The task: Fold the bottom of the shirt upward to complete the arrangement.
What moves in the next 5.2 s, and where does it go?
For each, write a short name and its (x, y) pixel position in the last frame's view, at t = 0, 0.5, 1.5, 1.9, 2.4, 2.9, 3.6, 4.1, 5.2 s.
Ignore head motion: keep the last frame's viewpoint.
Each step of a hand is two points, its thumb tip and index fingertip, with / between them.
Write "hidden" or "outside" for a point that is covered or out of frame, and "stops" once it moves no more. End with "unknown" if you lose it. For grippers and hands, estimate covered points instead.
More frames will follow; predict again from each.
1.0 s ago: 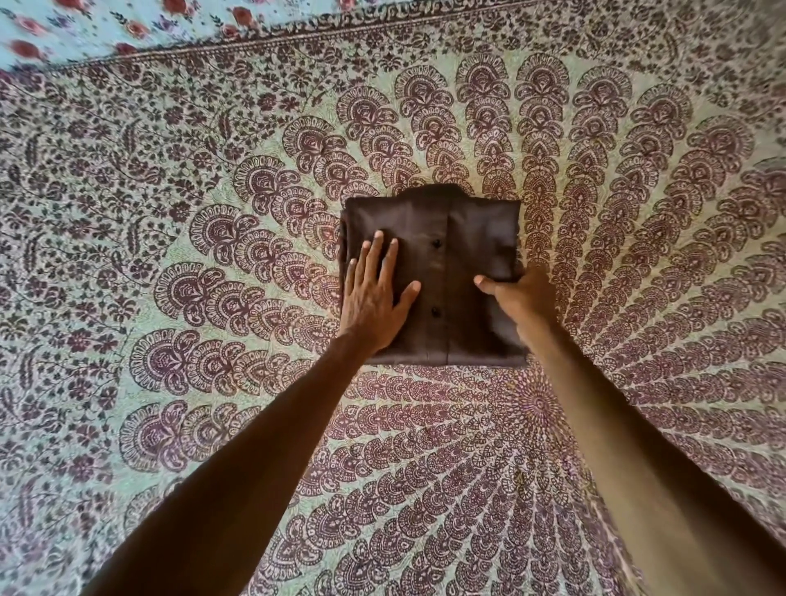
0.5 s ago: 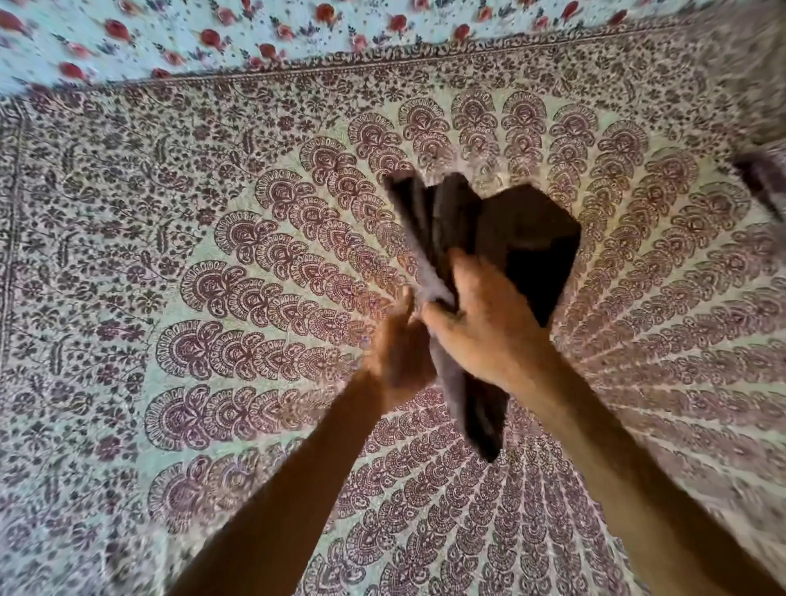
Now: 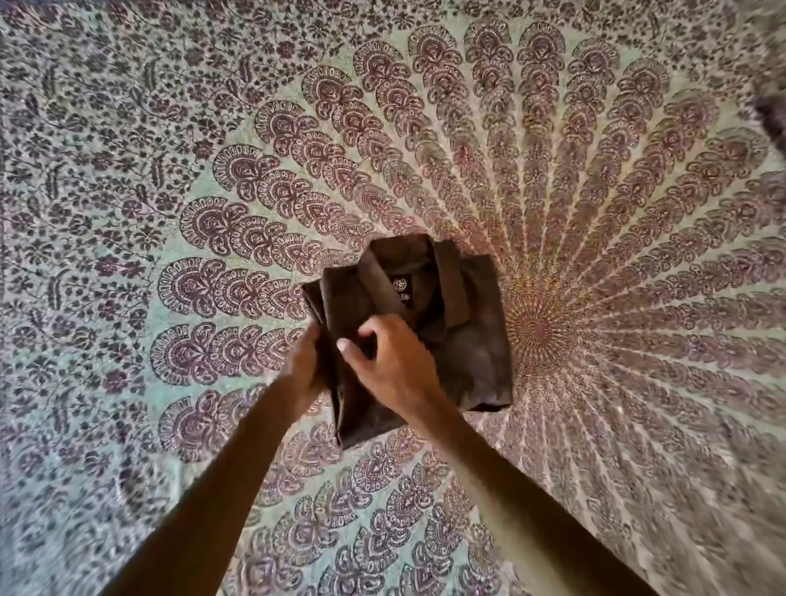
folded brown collared shirt: (415, 337) (408, 339) (400, 332) (400, 330) (401, 329) (401, 328) (399, 328) (399, 332) outside
left hand: (315, 317)/(347, 329) (330, 310)/(302, 295) (308, 284)/(296, 291) (337, 296)/(303, 273) (313, 281)/(303, 265) (298, 273)/(297, 275) (326, 330)/(296, 331) (341, 336)/(328, 343) outside
right hand: (343, 343)/(361, 332) (470, 285)/(479, 286) (461, 256)/(461, 253) (443, 258)/(453, 228) (457, 245)/(446, 230) (454, 238)/(451, 240) (459, 281)/(484, 263) (454, 301)/(465, 321) outside

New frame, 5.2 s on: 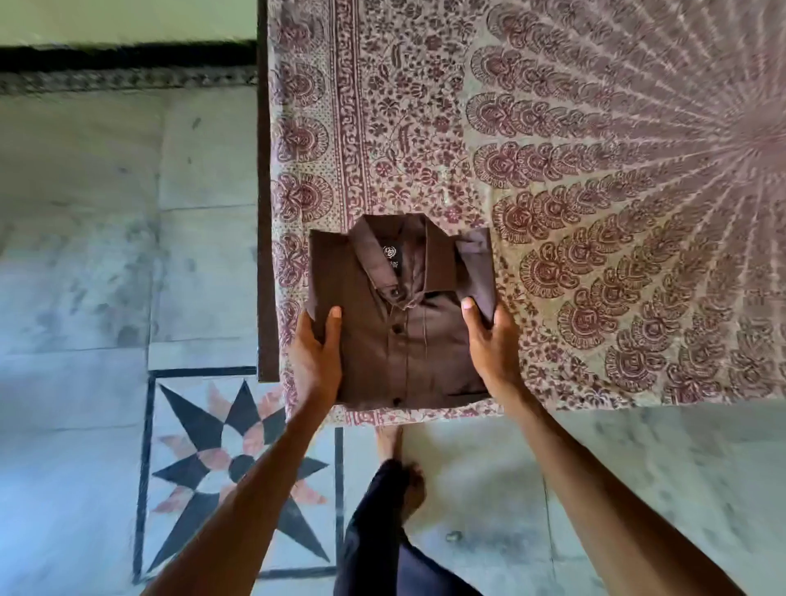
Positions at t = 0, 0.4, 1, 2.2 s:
folded brown collared shirt: (400, 315) (368, 340) stops
left hand: (334, 308)/(327, 307) (314, 338)/(305, 334) (351, 357)/(322, 317) (350, 371)/(324, 332)
right hand: (469, 299)/(477, 326) (430, 322)/(445, 335) (389, 355)/(421, 319) (405, 368)/(432, 332)

